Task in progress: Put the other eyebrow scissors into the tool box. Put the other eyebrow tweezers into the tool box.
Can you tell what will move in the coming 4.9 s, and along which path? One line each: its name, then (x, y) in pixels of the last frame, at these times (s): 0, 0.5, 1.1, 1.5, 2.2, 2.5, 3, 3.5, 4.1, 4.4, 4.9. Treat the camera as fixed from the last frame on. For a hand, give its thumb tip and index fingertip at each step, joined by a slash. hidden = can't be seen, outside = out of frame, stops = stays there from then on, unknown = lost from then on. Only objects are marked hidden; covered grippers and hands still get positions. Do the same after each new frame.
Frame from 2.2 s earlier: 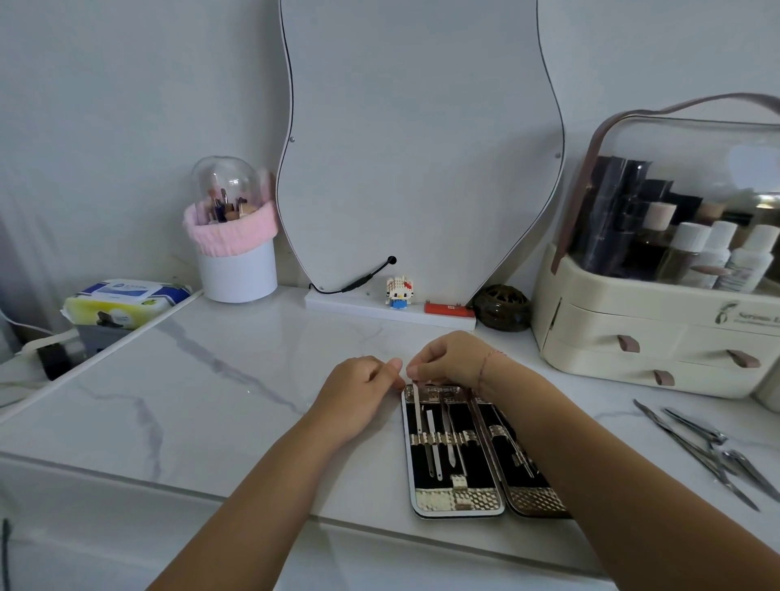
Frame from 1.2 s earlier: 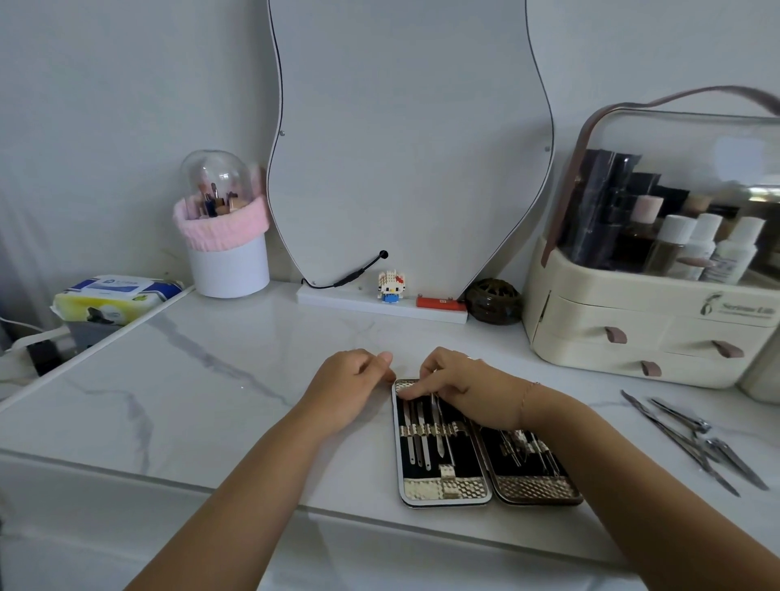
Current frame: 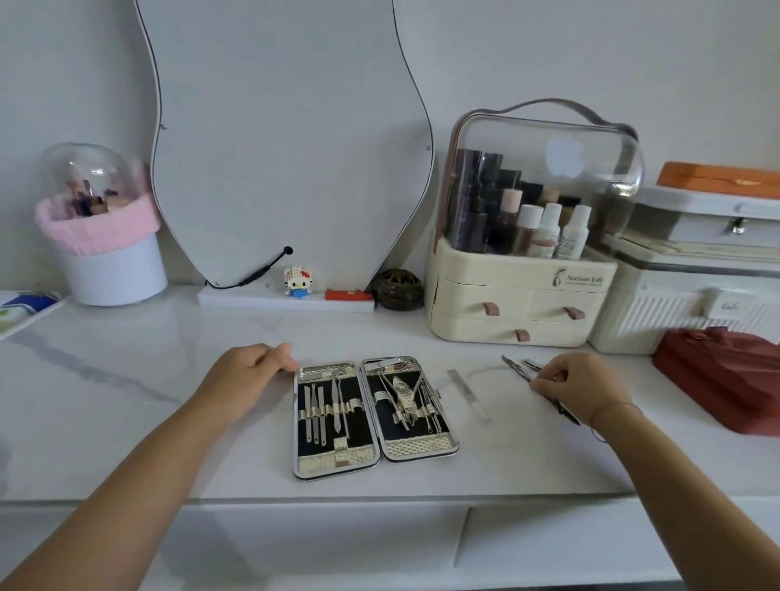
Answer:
small steel eyebrow razor: (542, 383) (536, 382) (479, 371) (361, 378) (302, 389) (305, 407) (305, 416) stops
thin steel pick: hidden hidden hidden hidden hidden hidden hidden (446, 386) (467, 388) (451, 363) (329, 383)
right hand: (531, 382)/(539, 386) (531, 381)/(547, 391) (467, 354)/(465, 339) (361, 351)/(357, 340) (300, 357)/(304, 369) (303, 363)/(302, 376) (308, 377)/(313, 391) (412, 340)/(399, 338) (460, 389)/(464, 389) (441, 354)/(435, 343) (325, 353)/(326, 345)

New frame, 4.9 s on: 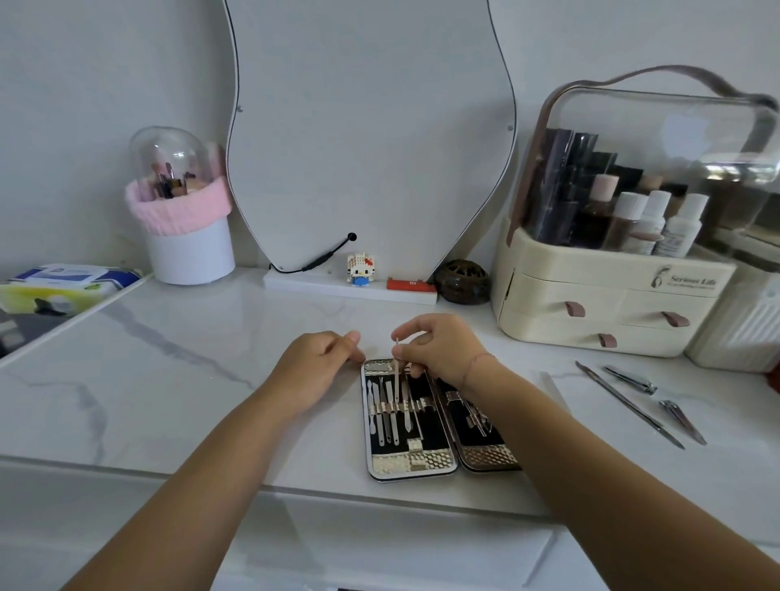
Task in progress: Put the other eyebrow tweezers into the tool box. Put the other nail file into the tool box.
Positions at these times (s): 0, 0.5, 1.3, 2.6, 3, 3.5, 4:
thin steel pick: (397, 378) (396, 398) (402, 415) stops
double-ended steel acne needle: (635, 408) (635, 408) hidden (626, 395) (471, 384) (414, 370) (420, 392)
right hand: (393, 347)/(393, 338) (386, 355)/(387, 360) (568, 369)/(565, 365) (611, 378)/(644, 400) (459, 361)/(453, 337) (409, 351)/(408, 331) (413, 354)/(410, 351)

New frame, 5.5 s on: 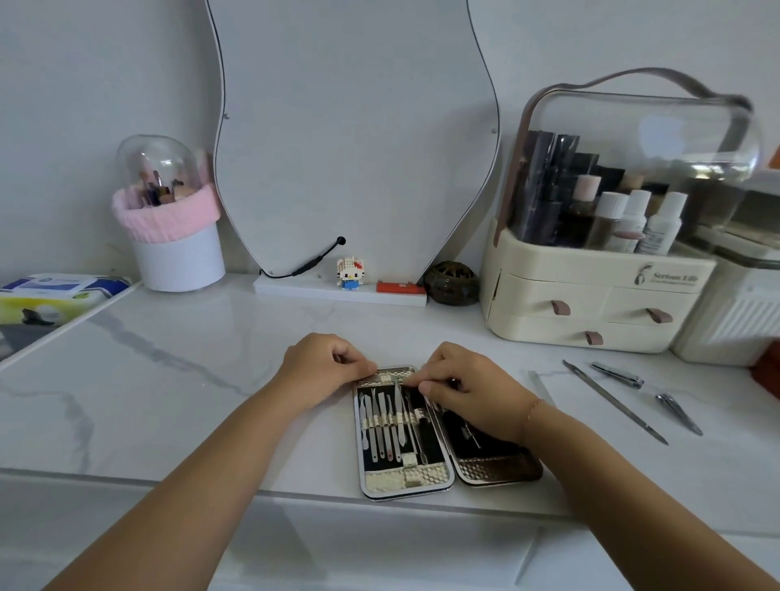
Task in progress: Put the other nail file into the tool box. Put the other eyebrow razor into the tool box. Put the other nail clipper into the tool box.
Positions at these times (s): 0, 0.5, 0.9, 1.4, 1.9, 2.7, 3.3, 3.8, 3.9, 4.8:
long pointed steel nail file: (614, 401) (614, 401) (614, 402) (437, 368) (411, 362) (420, 412) (420, 412) (423, 416) (423, 416) (431, 439)
right hand: (423, 378)/(404, 372) (598, 387)/(609, 396) (601, 395)/(612, 406) (427, 357)/(423, 315) (411, 353)/(403, 311) (401, 355)/(399, 359) (401, 354)/(403, 362) (401, 361)/(400, 366) (402, 363)/(400, 367) (593, 357)/(598, 354)

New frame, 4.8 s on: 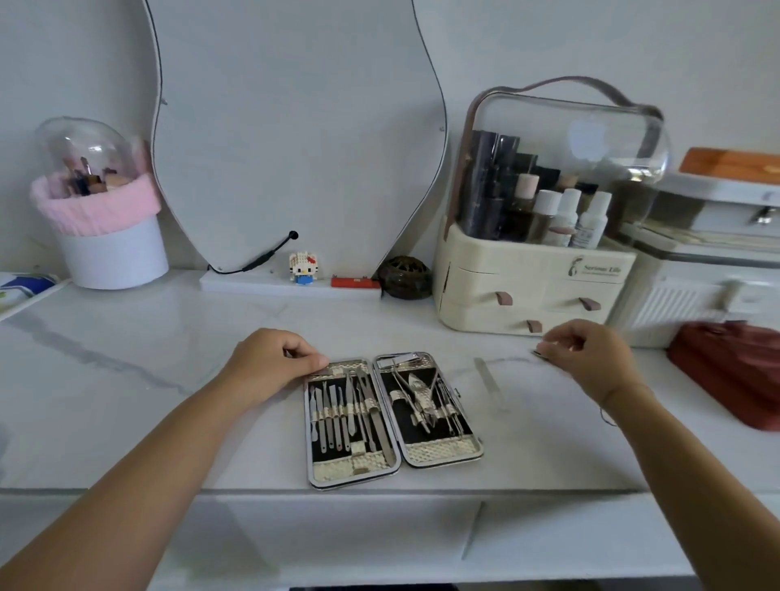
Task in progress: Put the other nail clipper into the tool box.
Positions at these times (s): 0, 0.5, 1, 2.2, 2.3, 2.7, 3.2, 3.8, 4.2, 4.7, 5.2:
large steel nail clipper: (545, 356) (542, 357) (388, 367) (381, 377) (384, 374) (392, 364) (390, 432) (389, 446) (365, 453) stops
left hand: (330, 360)/(324, 366) (323, 351)/(326, 349) (382, 381)/(389, 365) (357, 370)/(363, 384) (359, 366)/(364, 380) (369, 373)/(372, 384) (358, 421)/(344, 357) (342, 487)/(344, 379) (342, 486)/(345, 375) (342, 481)/(354, 399) (338, 490)/(358, 427)
right hand: (533, 344)/(537, 341) (541, 356)/(543, 363) (394, 373)/(395, 370) (383, 366)/(398, 364) (390, 360)/(403, 362) (424, 348)/(409, 338) (433, 373)/(411, 400) (438, 394)/(416, 417) (400, 401)/(388, 427) (404, 404)/(390, 428) (403, 408)/(389, 432)

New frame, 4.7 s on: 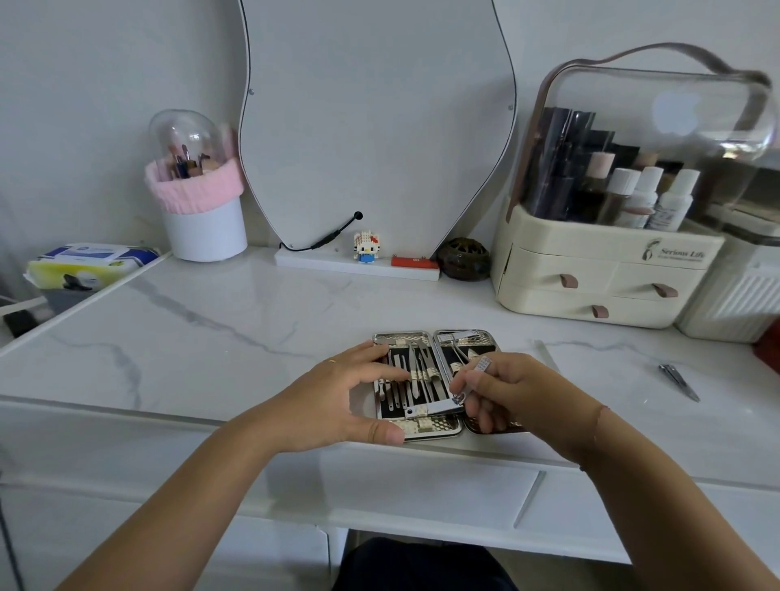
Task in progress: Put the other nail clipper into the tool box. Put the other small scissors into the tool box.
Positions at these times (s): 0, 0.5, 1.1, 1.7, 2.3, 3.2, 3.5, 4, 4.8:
large steel nail clipper: (434, 407) (432, 409) (432, 409) (432, 411) (435, 410) (413, 411) (409, 408) (422, 408) hidden
small slanted steel nail clipper: (679, 381) (679, 381) (679, 381) (679, 381) (679, 381) (679, 381) (679, 381) (608, 380) (478, 377)
left hand: (408, 434)/(417, 365) (405, 441)/(421, 390) (399, 434)/(408, 386) (402, 434)/(407, 397) (417, 421)/(416, 411) (415, 399)/(412, 401) (406, 412)/(406, 406) (415, 415)/(413, 406) (479, 393)/(483, 353)
right hand: (466, 373)/(451, 393) (464, 376)/(451, 397) (458, 368)/(451, 393) (467, 378)/(451, 398) (456, 386)/(450, 396) (419, 401)/(421, 405) (405, 410)/(420, 404) (653, 368)/(670, 364) (483, 387)/(488, 378)

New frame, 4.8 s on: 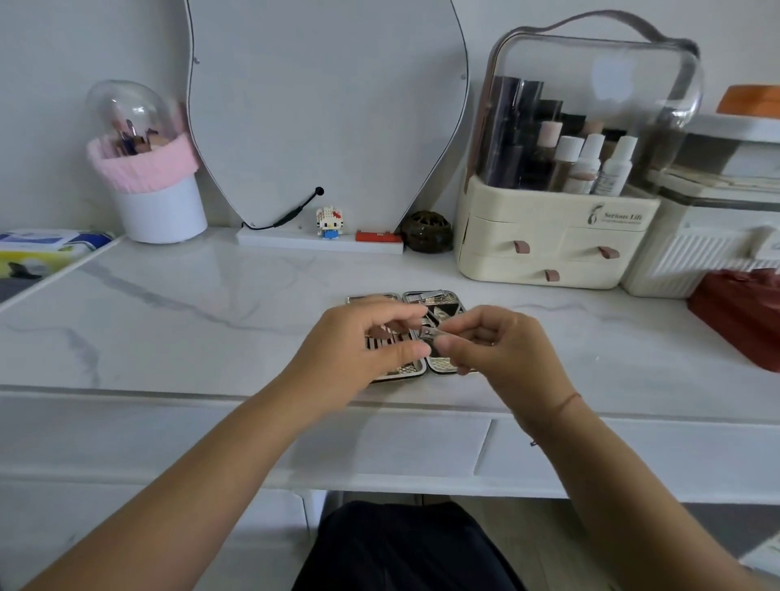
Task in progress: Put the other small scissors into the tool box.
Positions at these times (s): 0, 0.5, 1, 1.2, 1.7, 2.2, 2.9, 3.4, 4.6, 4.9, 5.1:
small slanted steel nail clipper: (430, 335) (408, 327) (401, 318) (401, 320) (382, 331) (352, 364) (353, 367) (369, 364) (387, 363) (399, 364) (401, 365)
left hand: (428, 348)/(433, 312) (405, 336)/(411, 326) (398, 315)/(408, 310) (391, 309)/(405, 313) (372, 322)/(380, 318) (345, 357)/(347, 347) (344, 361)/(344, 352) (363, 364)/(374, 340) (398, 347)/(402, 325) (403, 366)/(409, 354) (395, 369)/(404, 359)
right hand: (434, 344)/(439, 336) (426, 333)/(413, 320) (418, 329)/(411, 325) (420, 329)/(413, 324) (409, 340)/(399, 335) (436, 342)/(429, 332) (433, 349)/(421, 346) stops

